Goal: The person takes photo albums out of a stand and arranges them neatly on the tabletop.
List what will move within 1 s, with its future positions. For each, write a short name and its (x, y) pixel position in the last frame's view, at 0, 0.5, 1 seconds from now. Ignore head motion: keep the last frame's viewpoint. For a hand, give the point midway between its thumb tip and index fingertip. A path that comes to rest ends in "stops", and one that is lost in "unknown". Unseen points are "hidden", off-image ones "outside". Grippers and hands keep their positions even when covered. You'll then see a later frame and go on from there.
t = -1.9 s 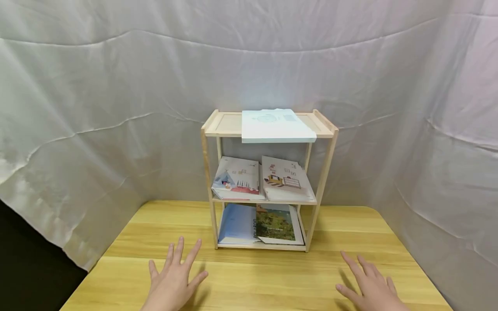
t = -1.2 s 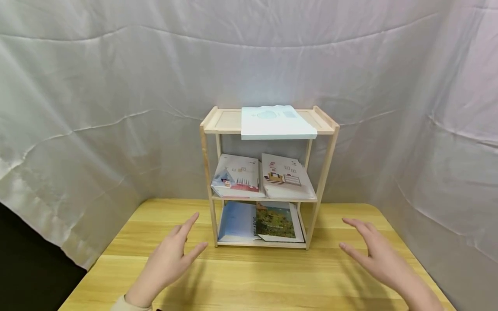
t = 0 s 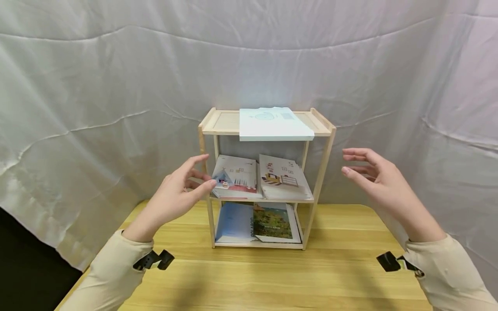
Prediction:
left hand: (214, 169) (222, 154) (228, 141)
right hand: (344, 161) (342, 145) (335, 135)

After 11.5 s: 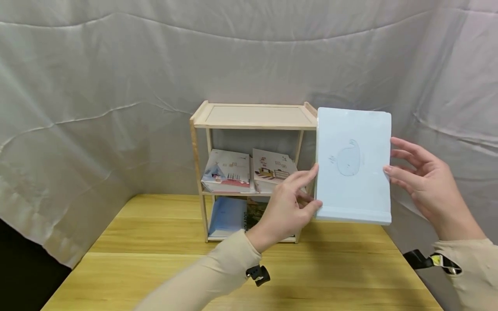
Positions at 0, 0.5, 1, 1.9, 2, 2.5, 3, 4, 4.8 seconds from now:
light blue whale album: (353, 165) (368, 170) (367, 183) (355, 213) (354, 218) (348, 231) (345, 234) (341, 236) (339, 233)
left hand: (322, 184) (338, 188) (340, 196) (332, 221) (331, 224) (329, 237) (328, 242) (327, 242) (326, 247)
right hand: (388, 155) (403, 162) (398, 175) (374, 201) (373, 206) (365, 220) (361, 224) (357, 229) (354, 228)

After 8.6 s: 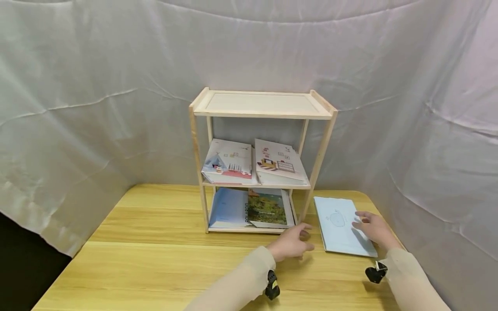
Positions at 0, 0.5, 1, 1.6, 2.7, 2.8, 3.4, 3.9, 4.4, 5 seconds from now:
left hand: (317, 238) (311, 230) (304, 221) (291, 210) (265, 189) (263, 187) (255, 177) (257, 173) (262, 171) (265, 171)
right hand: (356, 218) (352, 211) (347, 205) (338, 200) (321, 197) (319, 197) (310, 191) (305, 187) (299, 186) (297, 187)

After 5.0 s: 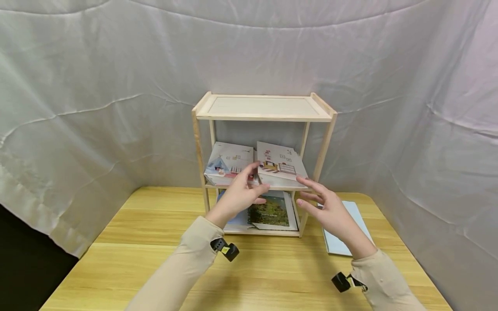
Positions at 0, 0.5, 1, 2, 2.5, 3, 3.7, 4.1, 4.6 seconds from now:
white album with furniture illustration: (282, 164) (282, 164) (282, 167) (283, 171) (283, 173) (284, 173) (286, 174) stops
left hand: (266, 173) (267, 173) (266, 174) (266, 179) (265, 180) (264, 175) (268, 178) (268, 184) (267, 188)
right hand: (298, 189) (300, 188) (302, 190) (307, 191) (310, 192) (312, 188) (315, 190) (315, 193) (314, 196)

